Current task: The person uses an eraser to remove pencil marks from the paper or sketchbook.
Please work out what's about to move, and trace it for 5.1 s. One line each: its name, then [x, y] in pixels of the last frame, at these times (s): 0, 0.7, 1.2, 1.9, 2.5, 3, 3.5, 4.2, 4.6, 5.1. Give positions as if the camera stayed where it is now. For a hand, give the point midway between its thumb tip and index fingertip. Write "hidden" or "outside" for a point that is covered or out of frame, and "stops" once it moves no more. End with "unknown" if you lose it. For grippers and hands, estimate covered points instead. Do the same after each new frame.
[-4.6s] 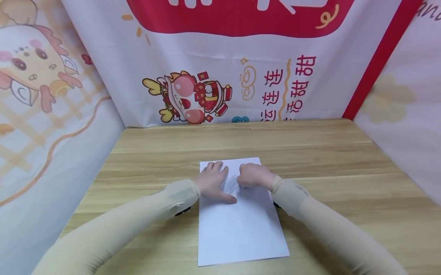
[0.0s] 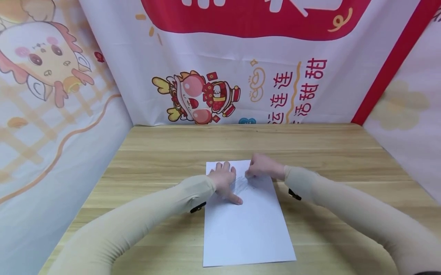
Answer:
small eraser: [247, 176] [248, 179] [248, 177] [249, 182] [246, 172] [245, 169] [246, 175] [246, 166] [248, 183] [248, 183]

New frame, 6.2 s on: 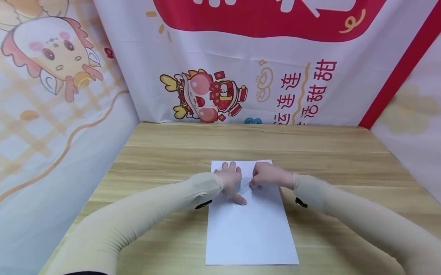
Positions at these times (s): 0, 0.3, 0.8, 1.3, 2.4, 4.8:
small eraser: [252, 186] [250, 180] [251, 174] [250, 179] [249, 176] [252, 184]

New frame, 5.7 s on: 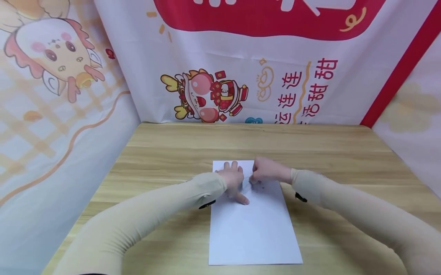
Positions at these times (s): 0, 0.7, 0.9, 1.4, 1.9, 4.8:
small eraser: [251, 182] [251, 180] [250, 165] [250, 174] [250, 179] [251, 191]
right hand: [250, 177] [250, 176] [249, 165] [249, 173] [248, 177] [251, 185]

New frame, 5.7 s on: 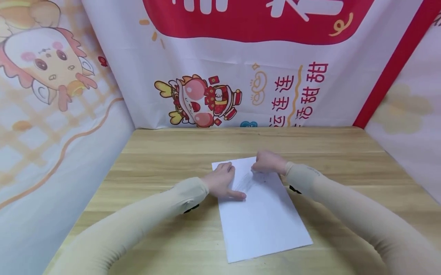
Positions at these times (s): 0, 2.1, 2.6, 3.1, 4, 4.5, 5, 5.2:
small eraser: [253, 170] [250, 177] [251, 184] [251, 182] [250, 178] [250, 184] [250, 184] [247, 169]
right hand: [254, 168] [247, 176] [248, 177] unknown

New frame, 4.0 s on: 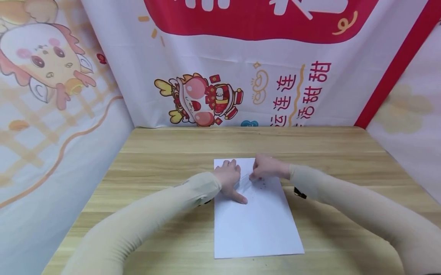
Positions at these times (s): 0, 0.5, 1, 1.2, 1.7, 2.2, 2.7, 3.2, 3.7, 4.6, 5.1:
small eraser: [252, 179] [251, 185] [251, 184] [248, 170] [247, 171] [250, 181] [252, 184] [252, 185] stops
right hand: [249, 175] [248, 177] [249, 178] [247, 169] [247, 171] [248, 176] [249, 178] [249, 179] [248, 182] [252, 184] [252, 184]

